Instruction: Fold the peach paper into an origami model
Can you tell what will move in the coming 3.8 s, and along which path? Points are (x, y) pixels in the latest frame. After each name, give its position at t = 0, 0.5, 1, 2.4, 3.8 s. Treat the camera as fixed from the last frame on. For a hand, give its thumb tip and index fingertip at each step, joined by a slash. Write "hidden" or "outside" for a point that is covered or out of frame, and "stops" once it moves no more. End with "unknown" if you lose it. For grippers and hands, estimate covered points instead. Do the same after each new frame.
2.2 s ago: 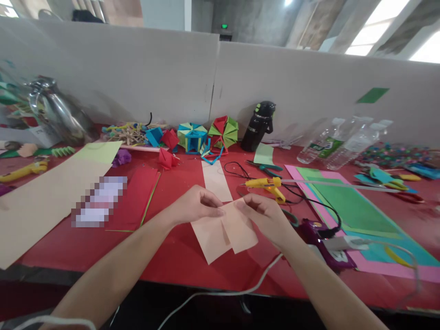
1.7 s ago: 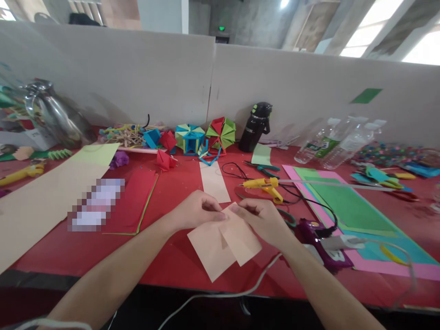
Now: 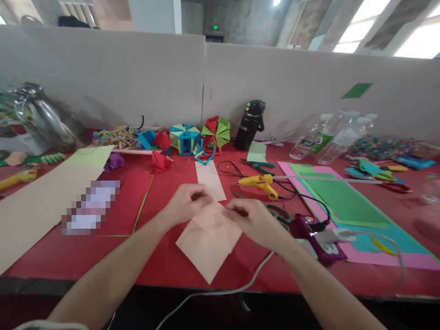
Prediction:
peach origami paper: (209, 240) (198, 213) (214, 212) (226, 212) (197, 196)
left hand: (213, 199)/(210, 205) (195, 177)/(191, 185) (206, 183)/(203, 190) (219, 198)/(215, 217) (193, 173)/(196, 176)
right hand: (224, 209)/(230, 221) (240, 195)/(249, 212) (232, 197)/(239, 207) (226, 209)/(229, 209) (207, 176)/(205, 184)

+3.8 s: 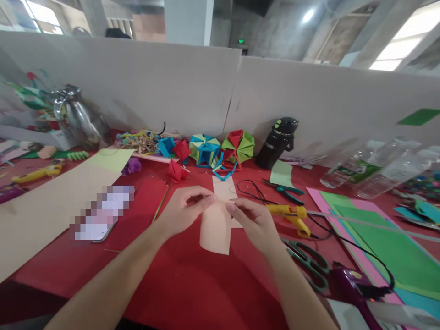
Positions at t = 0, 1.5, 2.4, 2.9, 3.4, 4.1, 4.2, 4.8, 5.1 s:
peach origami paper: (216, 227) (224, 232) (230, 217) (235, 213) (235, 211) (222, 240) (220, 239) (239, 219) (232, 214)
left hand: (214, 198)/(215, 201) (220, 202)/(220, 204) (224, 206)/(217, 217) (224, 206)/(215, 218) (223, 210)/(216, 220) (228, 225)/(222, 233) (226, 221)/(224, 229) (222, 222)/(222, 197) (235, 235)/(229, 199)
right hand: (230, 205)/(226, 212) (239, 212)/(233, 217) (251, 206)/(243, 206) (257, 205)/(250, 203) (255, 203)/(250, 206) (229, 222)/(226, 226) (230, 220)/(226, 224) (251, 204)/(248, 206) (250, 202)/(239, 199)

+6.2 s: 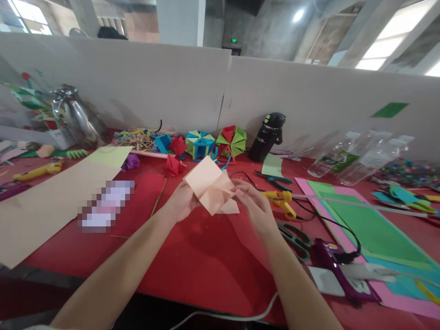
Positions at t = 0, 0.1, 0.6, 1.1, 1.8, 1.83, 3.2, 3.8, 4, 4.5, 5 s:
peach origami paper: (210, 185) (216, 191) (217, 224) (216, 214) (208, 222) (206, 224) (208, 190) (220, 198) (220, 204) (220, 204) (220, 213)
left hand: (206, 182)/(209, 174) (203, 182)/(208, 174) (185, 176)/(191, 167) (212, 202)/(210, 202) (204, 210)/(201, 213) (203, 209)/(200, 213) (203, 190)/(206, 191) (201, 224)/(211, 220) (194, 216)/(200, 223) (200, 220)/(203, 227) (202, 250)/(204, 223)
right hand: (239, 191)/(233, 193) (243, 187)/(238, 199) (231, 209)/(229, 191) (229, 198)/(229, 194) (219, 205)/(216, 198) (219, 205)/(214, 199) (205, 209)/(208, 199) (217, 222)/(213, 225) (208, 226)/(207, 229) (201, 228)/(205, 232) (204, 220)/(207, 221)

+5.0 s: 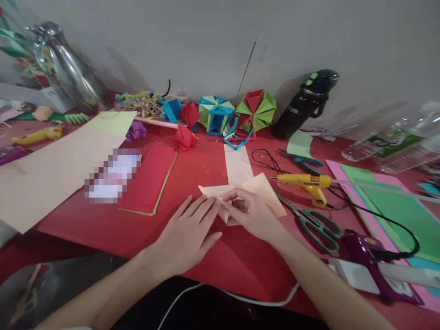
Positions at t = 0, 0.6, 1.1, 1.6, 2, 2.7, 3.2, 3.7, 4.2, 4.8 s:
peach origami paper: (242, 196) (242, 197) (242, 196) (244, 195) (243, 195) (243, 196) (242, 197) (240, 201) (235, 203) (230, 201)
left hand: (219, 234)/(221, 205) (214, 233)/(214, 203) (214, 235)/(210, 200) (213, 235)/(208, 199) (214, 235)/(209, 200) (211, 236)/(215, 210) (212, 238)/(218, 210) (209, 243)/(225, 222) (207, 243)/(225, 222) (195, 243)/(213, 234)
right hand: (223, 203)/(225, 204) (224, 206)/(224, 209) (222, 210)/(229, 215) (223, 207)/(231, 216) (226, 210)/(231, 216) (225, 211)/(226, 211) (224, 218)/(221, 208) (228, 236)/(223, 206) (261, 230)/(250, 207) (261, 211)/(257, 197)

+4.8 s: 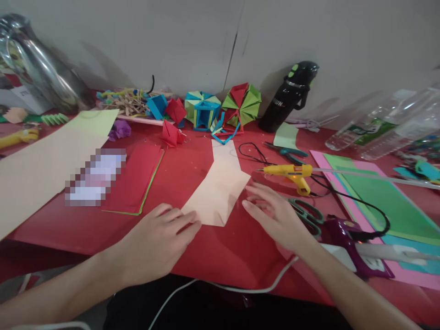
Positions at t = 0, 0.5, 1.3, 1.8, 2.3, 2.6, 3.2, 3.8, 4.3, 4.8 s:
peach origami paper: (217, 194) (216, 204) (211, 208) stops
left hand: (182, 238)/(200, 228) (209, 222)/(221, 193) (210, 226)/(208, 180) (209, 225)/(209, 175) (210, 201)/(210, 176) (209, 201)/(210, 177) (209, 201)/(212, 176) (208, 201)/(217, 178) (209, 201)/(213, 176) (208, 201)/(212, 178)
right hand: (246, 202)/(243, 188) (228, 178)/(232, 171) (222, 191)/(210, 185) (220, 193)/(208, 187) (220, 194)/(208, 188) (221, 188)/(211, 187) (223, 187)/(213, 180) (228, 186)/(216, 185) (228, 186)/(218, 184) (228, 186)/(219, 182)

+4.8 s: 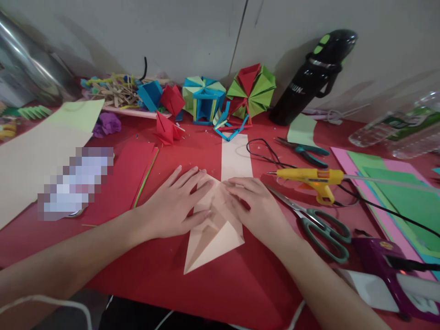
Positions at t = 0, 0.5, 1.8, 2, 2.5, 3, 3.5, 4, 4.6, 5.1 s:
peach origami paper: (212, 225) (212, 225) (218, 226) (219, 237) (222, 228) (226, 214) (222, 208) (219, 213) (218, 214) (224, 224)
left hand: (208, 214)/(214, 184) (208, 214)/(213, 182) (213, 206)/(219, 194) (213, 198)/(209, 200) (204, 194)/(204, 195) (205, 185)/(192, 196) (202, 184)/(185, 195) (207, 189)/(216, 191) (204, 181)/(209, 188) (211, 208)/(206, 210)
right hand: (232, 195)/(221, 190) (231, 196)/(223, 194) (244, 251)/(234, 233) (247, 247)/(237, 239) (247, 228)/(249, 224) (258, 203)/(266, 221) (253, 196)/(261, 213) (246, 200)/(253, 215) (244, 201)/(246, 214) (252, 192)/(247, 177)

